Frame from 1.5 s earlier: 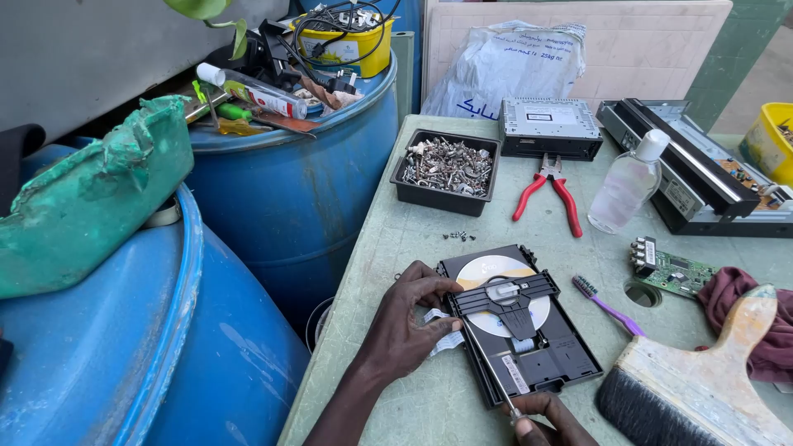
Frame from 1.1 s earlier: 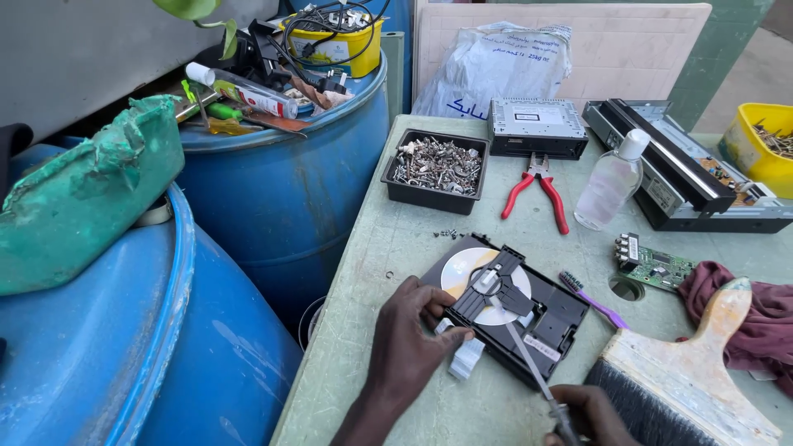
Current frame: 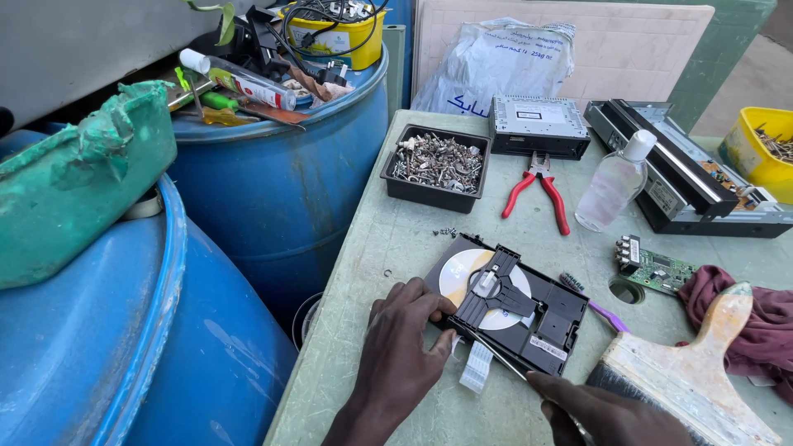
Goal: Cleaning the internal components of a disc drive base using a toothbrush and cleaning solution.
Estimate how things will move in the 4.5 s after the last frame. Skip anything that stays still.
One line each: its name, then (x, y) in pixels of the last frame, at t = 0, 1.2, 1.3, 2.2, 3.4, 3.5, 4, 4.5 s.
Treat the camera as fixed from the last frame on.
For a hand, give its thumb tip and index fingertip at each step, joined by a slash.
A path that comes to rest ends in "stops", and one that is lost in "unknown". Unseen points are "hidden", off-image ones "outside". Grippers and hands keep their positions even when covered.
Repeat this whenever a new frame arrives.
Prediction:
black disc clamp bracket: (487, 286) (475, 285) (472, 286) (515, 322) (477, 293) stops
white and yellow disc: (484, 289) (473, 288) (470, 289) (499, 327) (470, 280) (470, 279) (485, 273) (485, 274)
clear-handled screwdriver: (545, 393) (561, 411) (580, 390) (646, 296) (683, 310) (679, 311) (674, 315) (655, 350)
left hand: (453, 336)/(457, 311) (475, 344)/(459, 321) (481, 348)/(461, 327) (523, 351)/(546, 308) (549, 335)/(541, 305) (548, 334)/(541, 307) (539, 328)/(545, 306) (540, 328)/(548, 304)
right hand: (559, 410)/(533, 373) (570, 420)/(555, 380) (602, 398)/(576, 363) (638, 276)/(608, 296) (696, 293)/(664, 297) (691, 297)/(663, 300) (687, 303)/(663, 301) (673, 349)/(650, 354)

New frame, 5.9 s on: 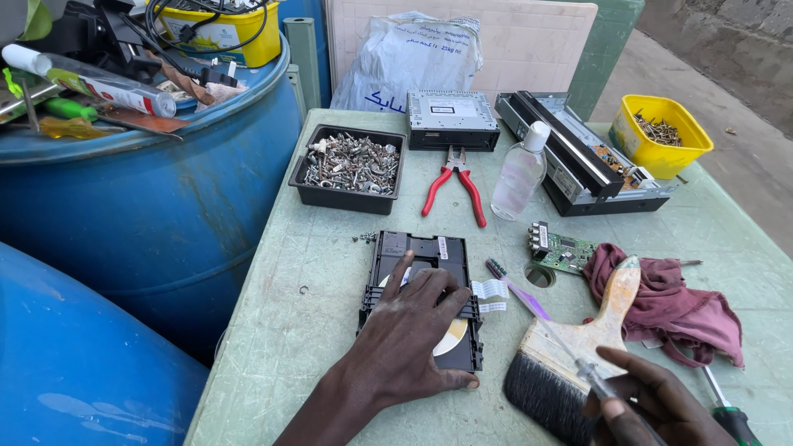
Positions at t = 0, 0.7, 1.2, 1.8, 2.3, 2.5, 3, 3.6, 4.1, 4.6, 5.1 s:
white and yellow disc: (434, 320) (415, 311) stops
clear-handled screwdriver: (582, 367) (496, 302) (491, 290) (478, 293) (528, 259) (629, 242) (527, 229) (514, 244) (499, 246) (481, 246) (469, 247)
left hand: (479, 391)/(470, 291) (349, 302)/(357, 286) (358, 293)/(359, 291) (354, 294)/(360, 295) (354, 295)/(360, 290) (358, 290)/(354, 282) (466, 330)/(465, 298) (469, 328)/(465, 297) stops
right hand: (603, 406)/(600, 352) (497, 323)/(489, 308) (471, 299)/(488, 326) (469, 307)/(492, 327) (550, 276)/(533, 266) (618, 246)/(617, 245) (586, 132)/(525, 194) (557, 162)/(519, 232) (531, 175)/(495, 246) (504, 196)/(475, 263) (486, 200)/(463, 264)

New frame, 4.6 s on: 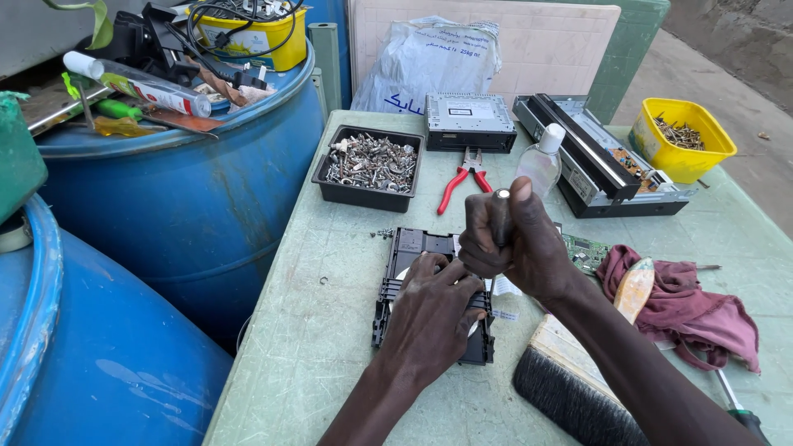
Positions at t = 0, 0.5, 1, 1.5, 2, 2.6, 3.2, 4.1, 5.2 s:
clear-handled screwdriver: (499, 235) (488, 236) (498, 239) (521, 240) (514, 240) (483, 248) (501, 232) (554, 238) (582, 264)
right hand: (523, 187)/(493, 252) (505, 190)/(481, 253) (528, 177)/(490, 239) (563, 178)/(516, 243) (553, 184)/(509, 248) (499, 210)/(480, 268) (528, 163)/(496, 227) (631, 174)/(563, 227) (657, 218)/(595, 262)

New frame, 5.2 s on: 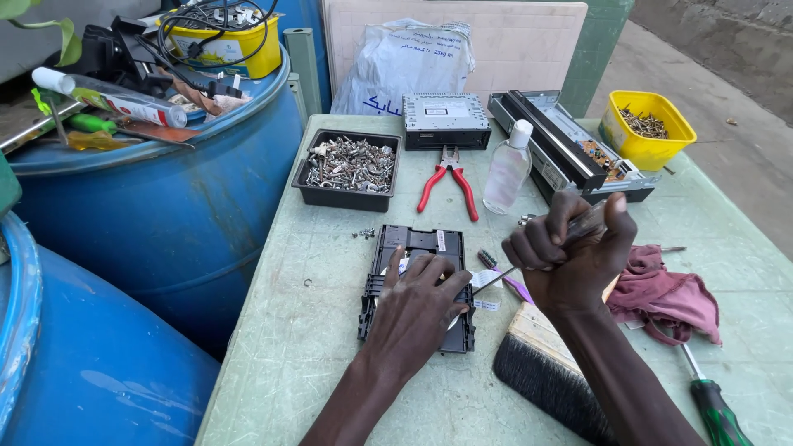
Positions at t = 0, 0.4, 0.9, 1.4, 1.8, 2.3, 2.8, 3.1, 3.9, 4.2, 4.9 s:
black disc clamp bracket: (418, 291) (416, 290) (417, 291) (416, 292) (417, 290) (417, 292) (423, 284) (438, 271) (311, 252) (324, 285) (325, 300)
clear-handled screwdriver: (545, 249) (504, 250) (514, 226) (516, 226) (542, 259) (632, 264) (652, 295) (652, 299) (564, 328) (553, 331) (516, 347)
left hand: (463, 311)/(469, 277) (461, 302)/(470, 279) (462, 305)/(470, 278) (461, 305)/(466, 278) (462, 304)/(463, 278) (465, 298)/(464, 269) (476, 298)/(481, 265) (476, 290)/(489, 259) (316, 225)/(319, 202) (318, 235)/(338, 224) (311, 243)/(340, 239)
right hand: (608, 202)/(557, 246) (529, 211)/(505, 256) (559, 148)/(524, 192) (568, 150)/(532, 198) (595, 220)/(546, 263) (747, 219)/(649, 263) (787, 251)/(684, 286) (777, 250)/(685, 284) (542, 276)/(530, 268) (525, 297)/(539, 264) (411, 339)/(423, 260)

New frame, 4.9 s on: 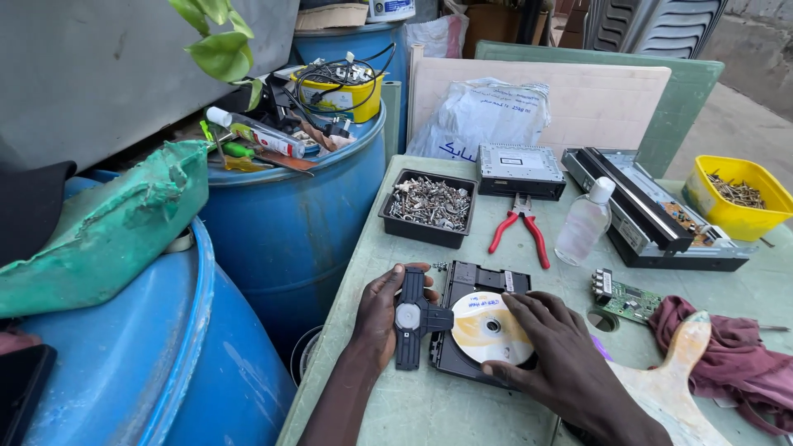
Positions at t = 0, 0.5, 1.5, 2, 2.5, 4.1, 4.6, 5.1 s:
black disc clamp bracket: (410, 317) (408, 318) (388, 327) (393, 338) (387, 310) stops
white and yellow disc: (493, 328) (496, 320) (619, 290) (618, 289) (615, 309) (515, 146) (512, 141) (510, 152)
clear-handled screwdriver: (604, 389) (577, 389) stops
left hand: (401, 265)/(426, 265) (404, 265)/(427, 266) (387, 274)/(395, 265) (422, 286)/(420, 267) (476, 367)/(448, 291) unknown
right hand: (485, 368)/(501, 296) (483, 359)/(507, 274) (684, 290)/(610, 273) (683, 290)/(607, 272) (683, 315)/(605, 291) (494, 156)/(543, 132) (492, 148)/(537, 123) (490, 160)/(530, 134)

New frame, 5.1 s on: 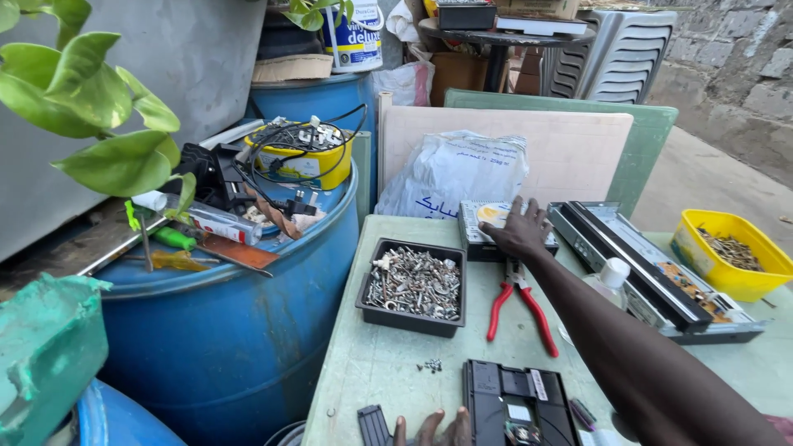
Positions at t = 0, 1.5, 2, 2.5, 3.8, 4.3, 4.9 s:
black disc clamp bracket: (374, 427) (386, 436) (375, 415) outside outside outside outside
purple toothbrush: (586, 418) (586, 418) (580, 421) (646, 369) outside outside outside
left hand: (468, 428)/(463, 408) outside/(379, 423) outside/(368, 400) outside outside outside outside
right hand: (478, 226)/(517, 196) outside outside outside outside outside outside

